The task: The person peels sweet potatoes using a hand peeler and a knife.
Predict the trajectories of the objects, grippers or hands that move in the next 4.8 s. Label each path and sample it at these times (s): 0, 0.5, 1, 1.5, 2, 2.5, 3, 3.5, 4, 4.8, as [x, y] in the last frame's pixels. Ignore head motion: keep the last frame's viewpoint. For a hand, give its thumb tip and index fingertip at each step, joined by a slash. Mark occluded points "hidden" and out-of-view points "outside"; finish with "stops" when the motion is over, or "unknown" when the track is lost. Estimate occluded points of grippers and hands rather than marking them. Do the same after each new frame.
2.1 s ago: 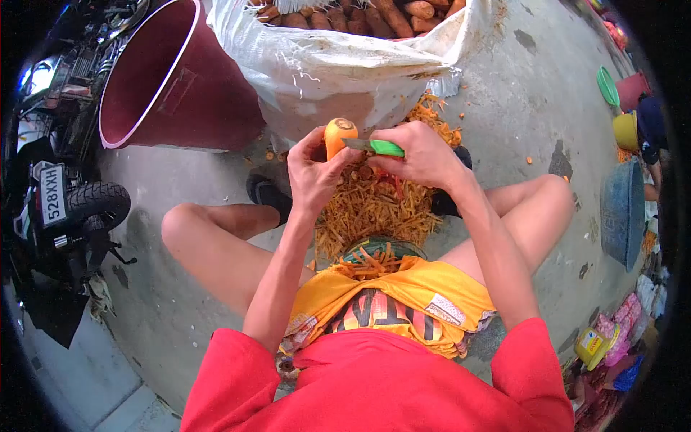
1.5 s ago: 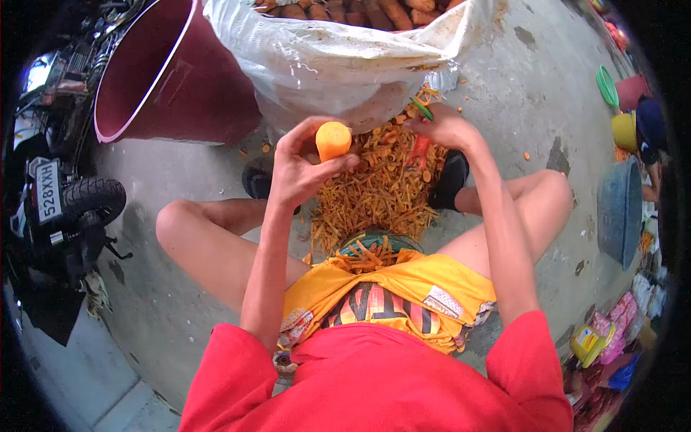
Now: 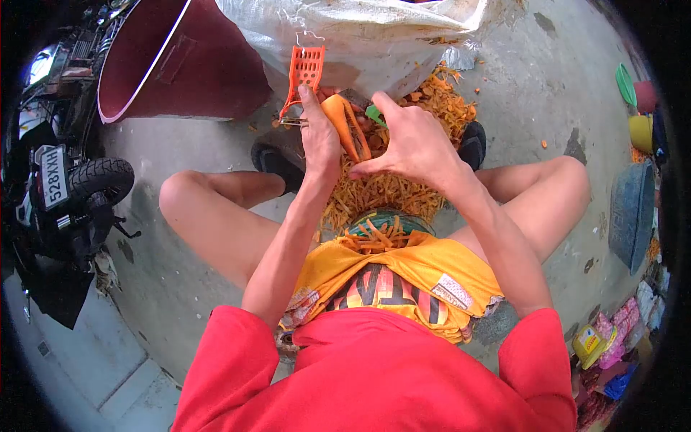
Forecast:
green-handled knife: [374, 112] [365, 131] [366, 137] [389, 129] [403, 108] [380, 111] [372, 129] [367, 149] [362, 150] [353, 141]
orange plastic hand peeler: [303, 81] [295, 86] [272, 98] [335, 106] [330, 95] [346, 91] [332, 90] [311, 100] [312, 98] [286, 89]
short peeled carrot with dark crack: [347, 129] [339, 128] [326, 120] [348, 139] [344, 121] [360, 127] [348, 123] [335, 125] [333, 119] [310, 113]
left hand: [297, 89]/[339, 98] [293, 89]/[336, 99] [271, 102]/[310, 93] [328, 105]/[336, 122] [325, 96]/[353, 108] [337, 100]/[367, 105] [314, 99]/[350, 109] [299, 112]/[329, 108] [301, 107]/[338, 108] [274, 105]/[304, 96]
right hand: [357, 170]/[384, 113] [347, 172]/[380, 131] [345, 157]/[381, 140] [398, 139]/[400, 126] [399, 116]/[398, 103] [365, 168]/[390, 110] [356, 161]/[385, 128] [350, 159]/[373, 152] [354, 161]/[360, 164] [360, 155]/[367, 145]

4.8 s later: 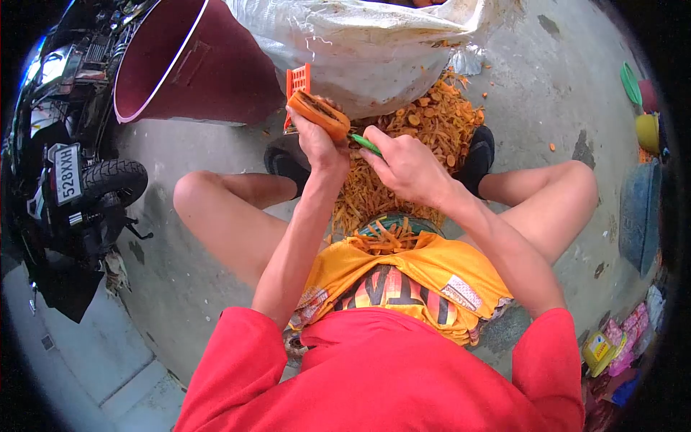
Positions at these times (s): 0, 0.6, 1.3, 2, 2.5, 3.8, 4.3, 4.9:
green-handled knife: [361, 140] [355, 141] [404, 88] [416, 75] [519, 37] [607, 46] [514, 44] [451, 87]
orange plastic hand peeler: [297, 92] [286, 96] [328, 82] [351, 91] [466, 60] [566, 29] [482, 56] [438, 115]
short peeled carrot with dark crack: [320, 114] [310, 117] [346, 118] [355, 130] [175, 65] hidden hidden hidden
long split carrot: hidden hidden hidden hidden hidden outside outside [411, 78]
left hand: [286, 107]/[314, 99] [277, 112]/[306, 103] [313, 94]/[346, 98] [331, 97]/[358, 114] [160, 46]/[178, 42] outside outside [424, 88]/[409, 77]
right hand: [367, 154]/[374, 144] [365, 156]/[369, 145] [382, 108]/[377, 102] [401, 78]/[394, 79] [484, 34]/[468, 39] [595, 28]/[574, 23] [497, 31]/[494, 39] [443, 85]/[447, 89]

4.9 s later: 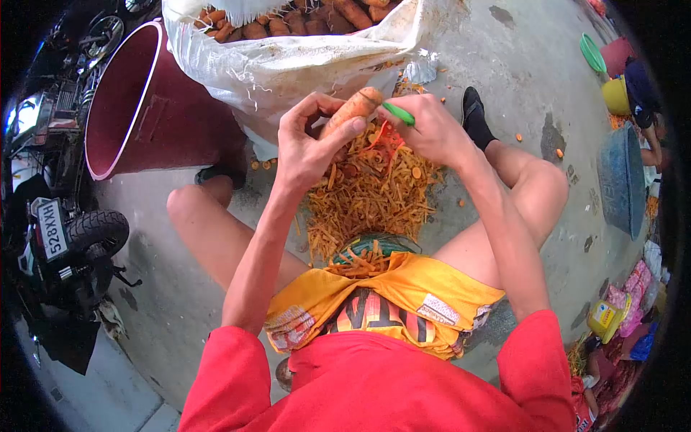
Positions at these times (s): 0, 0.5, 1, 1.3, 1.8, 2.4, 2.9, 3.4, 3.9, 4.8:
green-handled knife: [395, 111] [460, 92] [441, 67] [444, 66] [399, 145] [424, 100] [418, 83] [425, 92] [403, 94] [390, 149]
orange plastic hand peeler: [385, 143] [409, 116] [411, 85] [410, 82] [353, 170] [376, 123] [374, 102] [373, 112] [370, 112] [350, 160]
long split carrot: [350, 114] [361, 155] [356, 168] [353, 170] [341, 166] [342, 161] [340, 168] [335, 160] [334, 163] [329, 159]
left hand: [363, 123]/[348, 112] [354, 117]/[371, 117] [352, 134]/[369, 131] [349, 135]/[367, 130] [338, 121]/[359, 119] [334, 119]/[350, 115] [330, 124]/[352, 128] [329, 115]/[349, 115] [330, 118]/[346, 115] [324, 114]/[347, 114]
right hand: [386, 112]/[392, 113] [397, 100]/[407, 85] [395, 80]/[403, 73] [398, 70]/[404, 62] [354, 132]/[359, 113] [363, 111]/[369, 97] [362, 98]/[368, 84] [356, 109]/[365, 90] [353, 110]/[358, 91] [352, 121]/[352, 115]

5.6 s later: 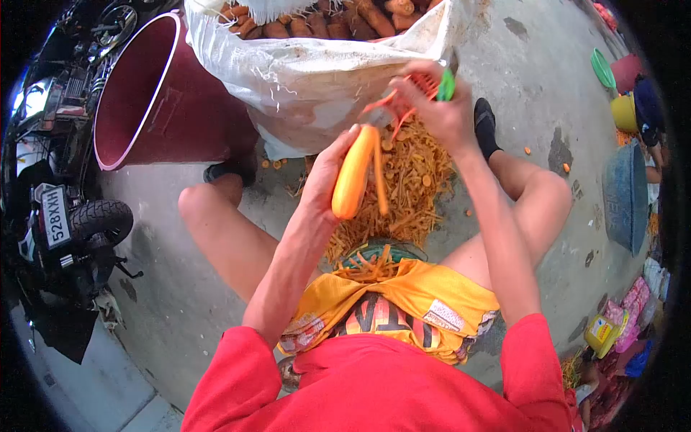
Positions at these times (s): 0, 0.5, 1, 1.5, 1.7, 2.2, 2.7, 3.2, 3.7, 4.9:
green-handled knife: [447, 84] [420, 153] [458, 77] [416, 152] [459, 82] [451, 106] [445, 107] [453, 86] [399, 129] [438, 116]
orange plastic hand peeler: [405, 98] [375, 176] [417, 92] [372, 174] [415, 93] [403, 124] [398, 128] [424, 102] [408, 162] [447, 158]
long split carrot: [354, 172] [350, 173] [356, 170] [350, 171] [355, 169] [356, 165] [353, 167] [372, 184] [351, 146] [363, 164]
left hand: [354, 127]/[374, 129] [356, 118]/[376, 122] [348, 132]/[369, 135] [346, 126]/[367, 122] [351, 128]/[368, 130] [348, 124]/[370, 126] [349, 124]/[371, 129] [384, 146]/[388, 159] [369, 147]/[355, 123] [385, 176]/[378, 168]
right hand: [387, 100]/[393, 83] [376, 132]/[382, 117] [396, 92]/[402, 78] [369, 142]/[376, 119] [404, 84]/[413, 71] [386, 120]/[395, 103] [390, 108]/[397, 98] [412, 93]/[425, 82] [404, 136]/[405, 130] [441, 129]/[449, 131]

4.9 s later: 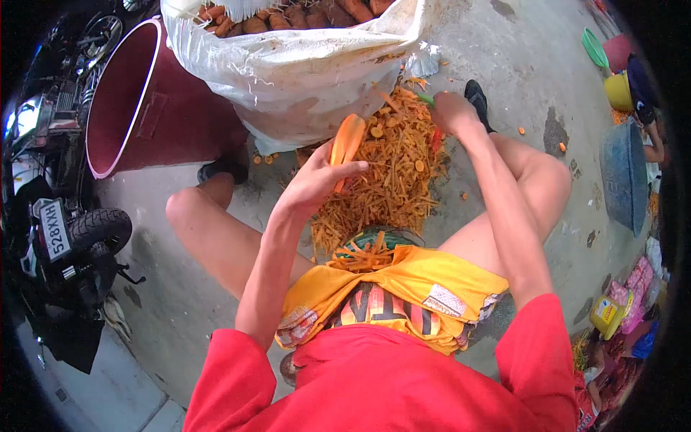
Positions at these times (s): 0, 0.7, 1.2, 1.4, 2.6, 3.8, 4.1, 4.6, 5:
green-handled knife: [424, 98] [411, 85] [394, 38] [391, 53] hidden [354, 151] [354, 149] [333, 137] [331, 142]
orange plastic hand peeler: [436, 140] [410, 130] [358, 85] [335, 76] [279, 91] [284, 111] [311, 128] [298, 123] [300, 123]
long split carrot: [347, 149] [336, 140] [353, 154] [341, 147] [320, 143] [321, 167] [330, 153] [318, 159] [319, 161]
left hand: [369, 159]/[362, 153] [329, 115]/[334, 108] [323, 106]/[363, 113] [314, 92]/[341, 105] [272, 100]/[303, 102] [290, 125]/[318, 142] [316, 134]/[333, 160] [291, 134]/[324, 137] [288, 136]/[324, 139]
right hand: [428, 111]/[437, 113] [395, 92]/[407, 108] [395, 44]/[365, 62] [394, 51]/[378, 65] [336, 179]/[352, 137] [367, 155]/[363, 142] [368, 153]/[360, 139] [338, 190]/[342, 135] [335, 190]/[342, 140]

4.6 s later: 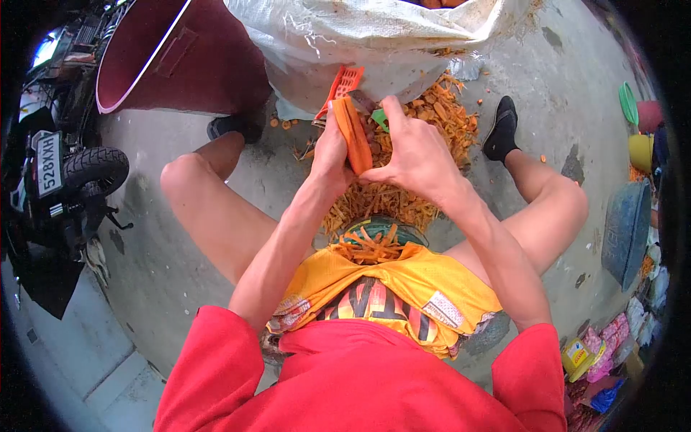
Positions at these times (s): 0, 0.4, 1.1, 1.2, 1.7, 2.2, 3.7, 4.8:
green-handled knife: [379, 116] [374, 120] [368, 146] [367, 149] [412, 121] [422, 75] [496, 72] [435, 125]
orange plastic hand peeler: [340, 92] [342, 92] [340, 90] [338, 91] [324, 96] [375, 120] [471, 90] [442, 161]
long split carrot: [352, 135] [353, 137] [346, 131] [345, 132] [337, 126] [336, 177] hidden hidden
thick unpeeled carrot: hidden hidden hidden hidden hidden hidden [414, 33] [365, 146]
left hand: [330, 101]/[364, 113] [327, 103]/[364, 115] [314, 103]/[349, 108] [314, 106]/[347, 109] [315, 103]/[338, 133] [337, 155]/[339, 158] [429, 61]/[407, 20] [368, 170]/[372, 148]
right hand: [370, 173]/[389, 116] [366, 173]/[387, 121] [360, 172]/[381, 149] [360, 173]/[378, 152] [402, 143]/[407, 122] [394, 88]/[391, 93] [495, 73]/[496, 66] [443, 140]/[449, 142]

